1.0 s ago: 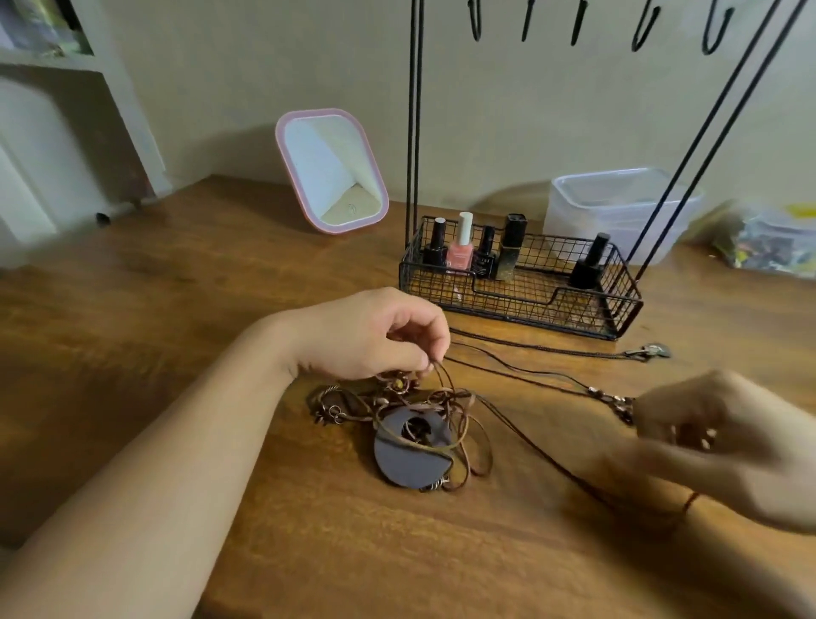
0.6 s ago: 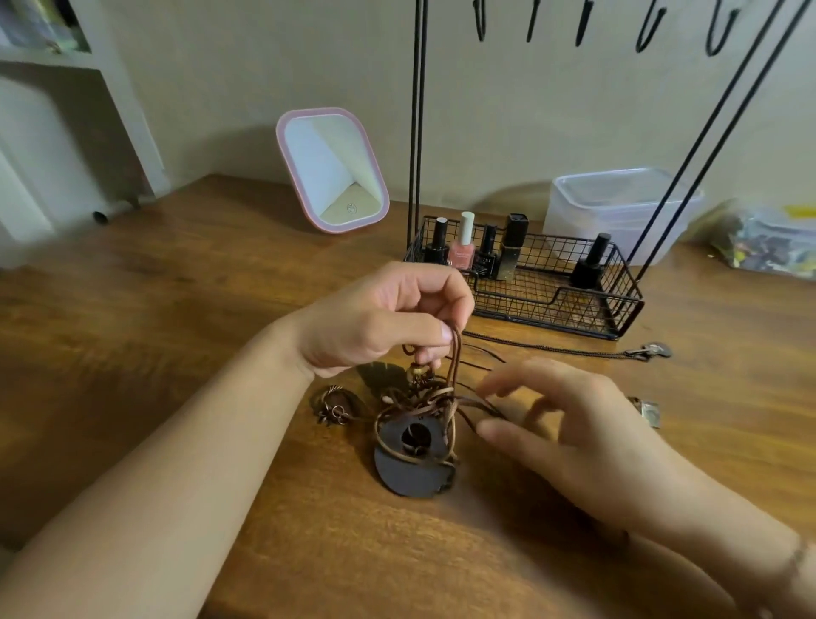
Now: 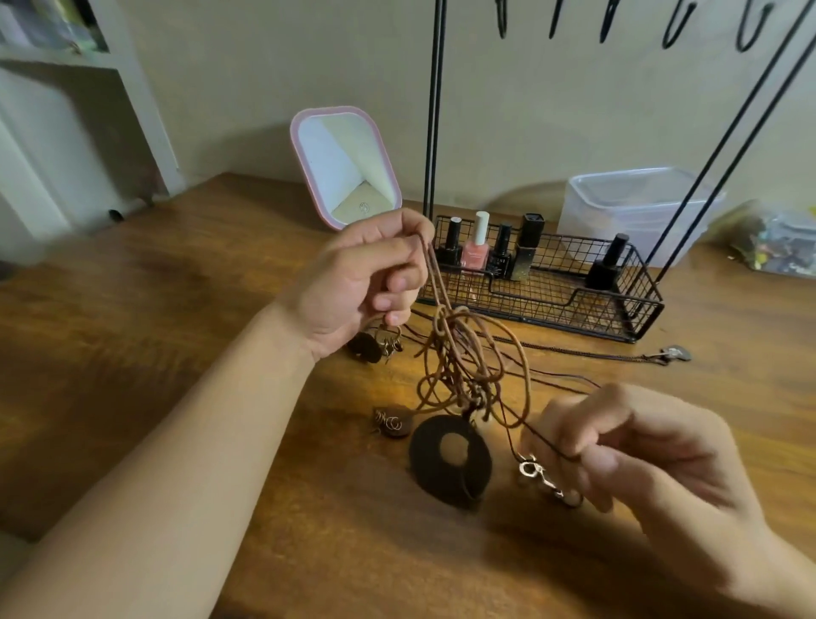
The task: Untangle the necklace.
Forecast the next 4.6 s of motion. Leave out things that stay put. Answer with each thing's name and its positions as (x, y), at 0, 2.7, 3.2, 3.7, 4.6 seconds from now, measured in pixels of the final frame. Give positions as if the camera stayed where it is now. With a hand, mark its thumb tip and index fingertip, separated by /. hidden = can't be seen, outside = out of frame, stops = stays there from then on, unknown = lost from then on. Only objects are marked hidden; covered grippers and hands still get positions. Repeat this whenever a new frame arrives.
tangled bunch of brown cord necklaces: (456, 376) (482, 448) hidden hidden (455, 349)
black cord necklace with silver flower pendant: (535, 459) (583, 404) hidden hidden (561, 540)
left hand: (424, 247)/(428, 254) (502, 430)/(525, 391) unknown
right hand: (577, 438)/(571, 459) (560, 525)/(636, 267) unknown

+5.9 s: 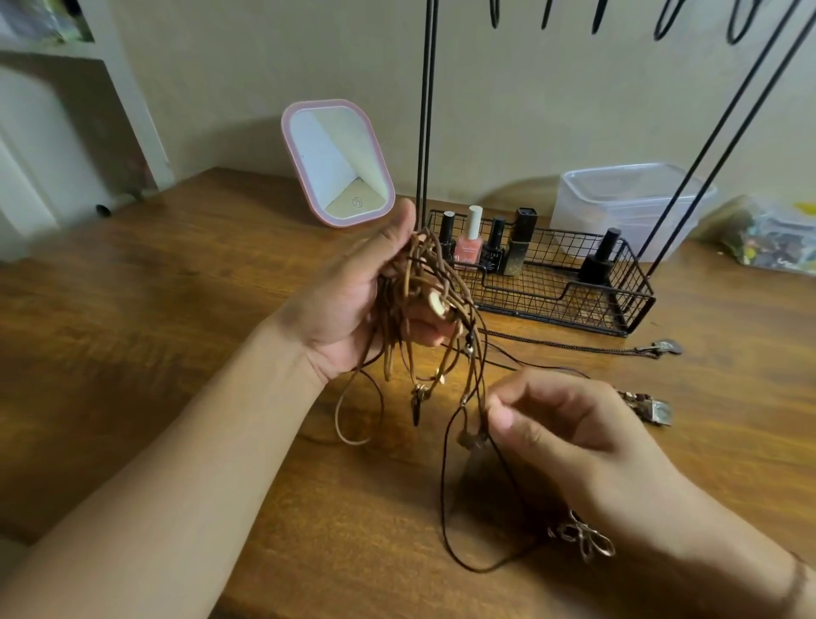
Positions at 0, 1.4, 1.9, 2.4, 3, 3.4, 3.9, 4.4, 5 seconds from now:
tangled bunch of brown cord necklaces: (425, 319) hidden (437, 331) (487, 336) (429, 339) (511, 401) (506, 416) (465, 392) (441, 372)
black cord necklace with silver flower pendant: (535, 523) (475, 398) (469, 462) (507, 428) (532, 406) (537, 377) (541, 405) (565, 363) (561, 371)
right hand: (491, 413)/(479, 432) (482, 399)/(455, 405) (436, 455)/(467, 384) (613, 341)/(584, 360) (601, 349)/(582, 387) (595, 350)/(582, 388) (547, 384)/(555, 361) (632, 340)/(597, 331) (661, 341)/(641, 298)

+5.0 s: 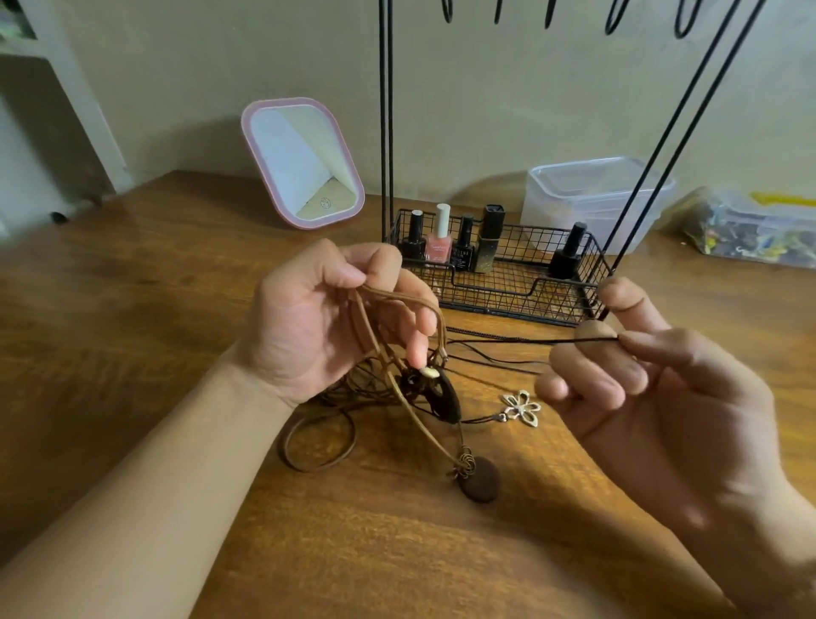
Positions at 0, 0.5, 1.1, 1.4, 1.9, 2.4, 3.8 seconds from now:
tangled bunch of brown cord necklaces: (402, 376) (407, 371) (358, 378) (354, 393) (471, 411) (445, 409) (463, 427)
black cord necklace with silver flower pendant: (523, 370) (516, 440) (441, 397) (480, 381) (551, 396) (604, 407) (475, 429)
left hand: (372, 279)/(365, 308) (363, 268)/(347, 297) (326, 221)/(327, 248) (382, 279)/(373, 311) (477, 393)/(486, 383) (397, 365)/(384, 371) (460, 439)/(461, 435)
right hand: (616, 336)/(597, 294) (481, 414)/(464, 396) (487, 417)/(483, 424) (588, 352)/(572, 367) unknown

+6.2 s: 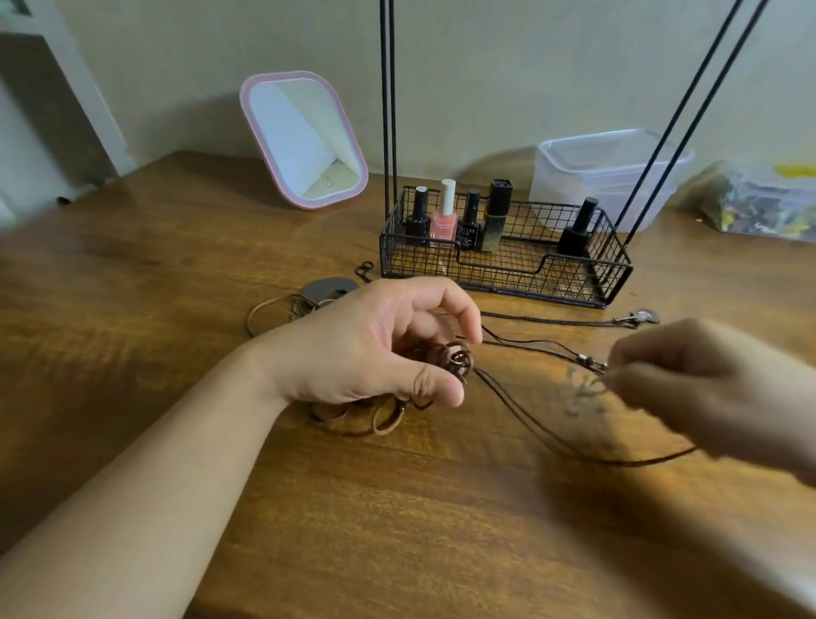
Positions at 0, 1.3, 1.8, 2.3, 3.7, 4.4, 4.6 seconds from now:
tangled bunch of brown cord necklaces: (427, 376) (445, 386) (454, 387) (456, 390) (453, 367) (463, 388) (467, 393)
black cord necklace with silver flower pendant: (561, 428) (509, 453) stops
left hand: (471, 398)/(485, 338) (470, 344)/(480, 339) (481, 344)/(475, 374) (476, 348)/(470, 365) (454, 311)/(444, 328) (475, 334)/(475, 346) (482, 343)/(490, 353)
right hand: (601, 410)/(646, 454) (487, 415)/(481, 429) (502, 397)/(484, 406) (499, 379)/(487, 348) (507, 377)/(518, 368) (507, 383)/(505, 375) (518, 375)/(515, 382)

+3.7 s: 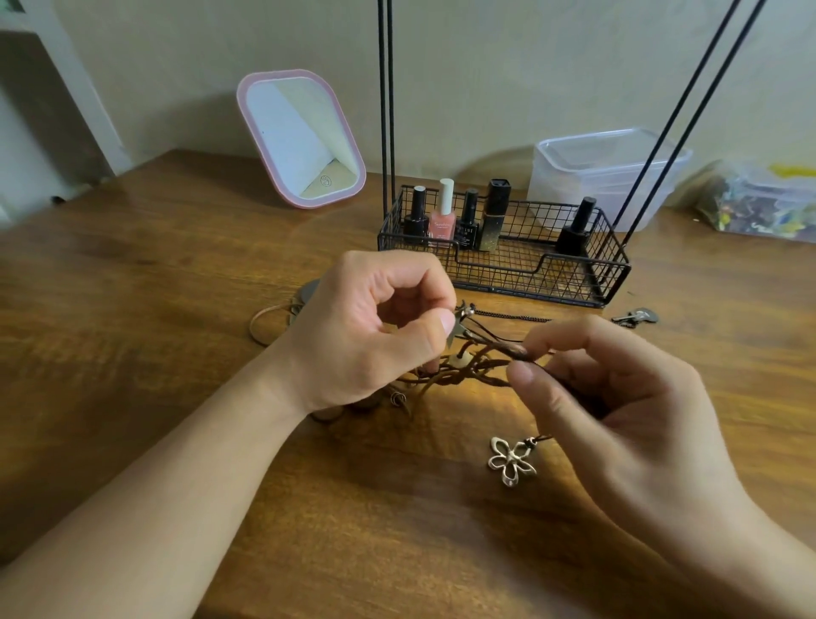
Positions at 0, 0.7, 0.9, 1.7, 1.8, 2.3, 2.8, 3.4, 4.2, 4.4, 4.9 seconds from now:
tangled bunch of brown cord necklaces: (453, 368) (463, 389) (466, 394) (459, 377) (459, 376) (478, 405) (461, 396) (438, 392) (338, 335) (435, 415) (460, 458)
black cord necklace with silver flower pendant: (513, 453) (514, 453) (515, 454) (530, 441) (530, 441) (529, 442) (528, 443) (525, 444) (564, 411) (571, 416) (591, 401)
left hand: (453, 312)/(444, 329) (474, 334)/(475, 346) (482, 343)/(490, 354) (465, 321)/(463, 340) (464, 316)/(466, 338) (500, 368)/(493, 367) (490, 354)/(507, 314) (461, 329)/(443, 332) (495, 461)/(501, 461) (473, 331)/(470, 330) (430, 482)/(431, 471)
right hand: (508, 378)/(519, 369) (508, 383)/(505, 376) (518, 376)/(515, 382) (561, 352)/(552, 367) (537, 356)/(543, 375) (528, 356)/(524, 365) (517, 360)/(515, 364) (507, 375)/(515, 374) (586, 317)/(569, 356) (596, 303)/(569, 339) (720, 224)/(658, 248)

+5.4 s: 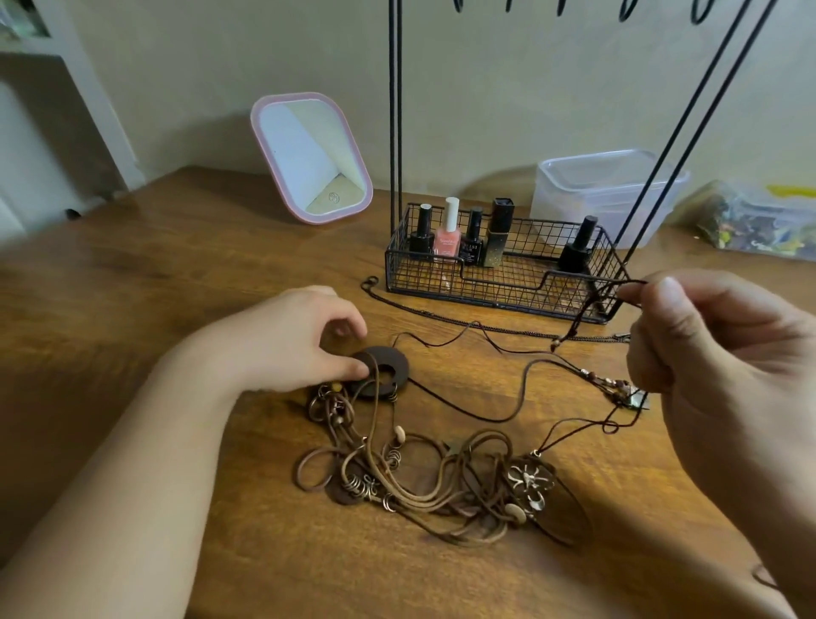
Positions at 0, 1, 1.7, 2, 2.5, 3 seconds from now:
tangled bunch of brown cord necklaces: (408, 459) (403, 477) stops
black cord necklace with silver flower pendant: (599, 424) (599, 425) (630, 442) (606, 424) (503, 370) (517, 406)
left hand: (371, 372)/(378, 339) (399, 365)/(364, 382) (482, 237)/(478, 251) (545, 293)/(542, 321) (351, 314)/(348, 332) (365, 329)/(376, 325)
right hand: (683, 277)/(630, 286) (667, 284)/(613, 292) (668, 256)/(638, 270) (611, 308)/(600, 303) (603, 414)/(607, 426) (594, 396)/(589, 388)

